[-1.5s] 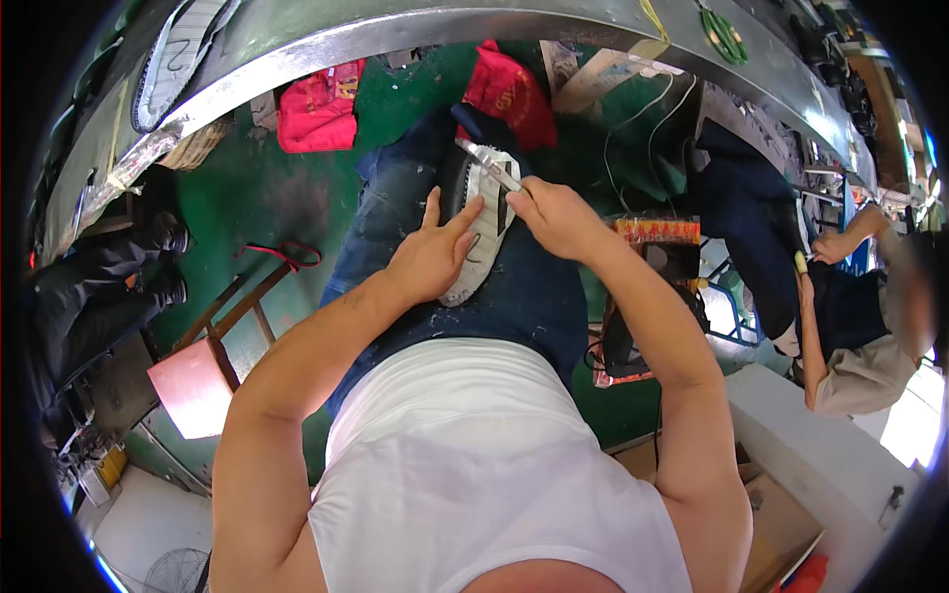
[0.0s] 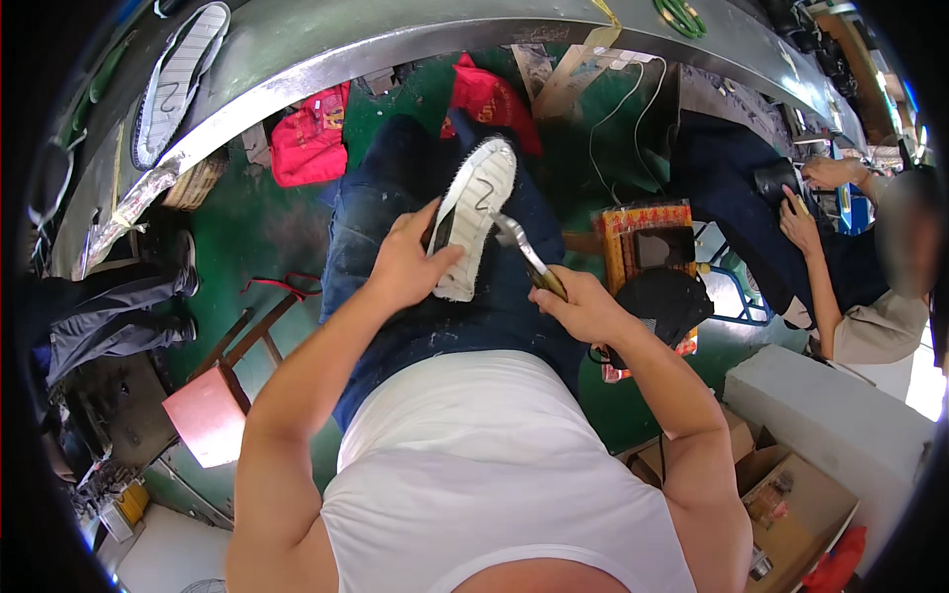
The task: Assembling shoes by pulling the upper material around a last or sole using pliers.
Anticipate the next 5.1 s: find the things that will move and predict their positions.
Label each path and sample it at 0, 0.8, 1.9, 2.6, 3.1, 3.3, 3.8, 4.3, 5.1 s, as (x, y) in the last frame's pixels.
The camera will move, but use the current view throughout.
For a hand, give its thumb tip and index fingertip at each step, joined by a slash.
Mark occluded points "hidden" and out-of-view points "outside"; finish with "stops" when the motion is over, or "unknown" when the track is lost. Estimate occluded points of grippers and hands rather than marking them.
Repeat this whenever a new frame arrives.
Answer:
metal lasting pliers: (531, 258) (505, 248) (514, 251) (494, 239) (498, 225) (498, 217) (495, 230) (479, 172) (480, 203)
left hand: (462, 253)/(448, 209) (444, 239)/(440, 227) (450, 250)/(447, 242) (426, 217)/(441, 195) (455, 229)/(427, 187) (451, 233)/(419, 191) (449, 226)/(447, 179) (457, 229)/(465, 189) (465, 233)/(415, 190)
right hand: (537, 293)/(539, 289) (518, 274)/(503, 272) (545, 281)/(532, 236) (508, 260)/(522, 249) (522, 238)/(523, 218) (514, 245)/(526, 250) (504, 253)/(493, 267) (489, 174)/(509, 195) (489, 224)/(510, 222)

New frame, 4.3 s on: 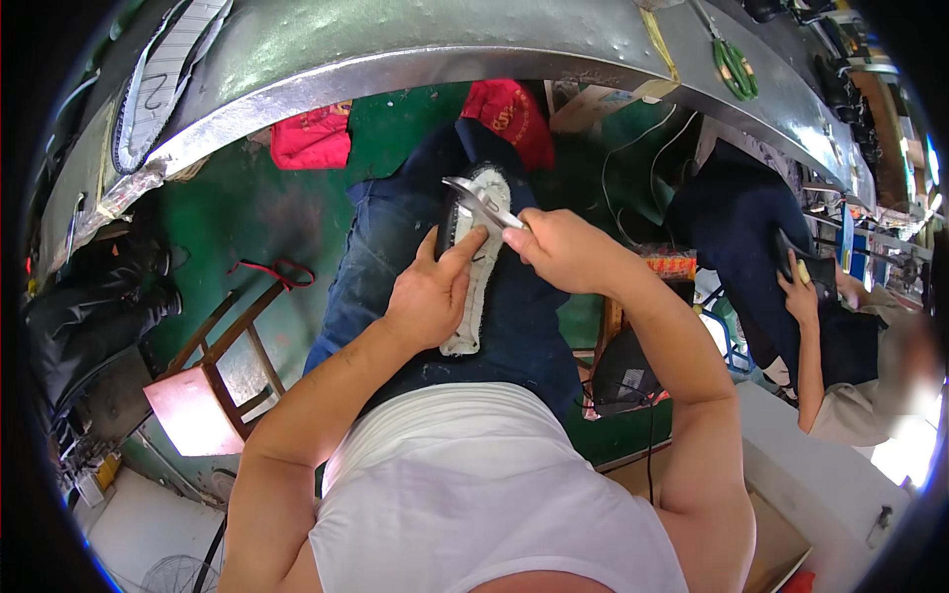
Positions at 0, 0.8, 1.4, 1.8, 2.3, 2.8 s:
black boot with white insole on green last: (473, 255) (472, 256) (457, 239) (459, 146) (418, 73) outside
metal lasting pliers: (497, 213) (492, 246) (522, 273) (538, 295) (508, 332) (503, 330)
left hand: (464, 268)/(478, 226) (471, 268)/(422, 213) (453, 218)/(450, 216) (340, 116)/(438, 107) (340, 48)/(440, 36) (417, 26)/outside
right hand: (508, 221)/(525, 241) (500, 274)/(520, 268) (522, 282)/(515, 292) (543, 280)/(525, 295) (509, 347)/(532, 330) (507, 348)/(529, 328)

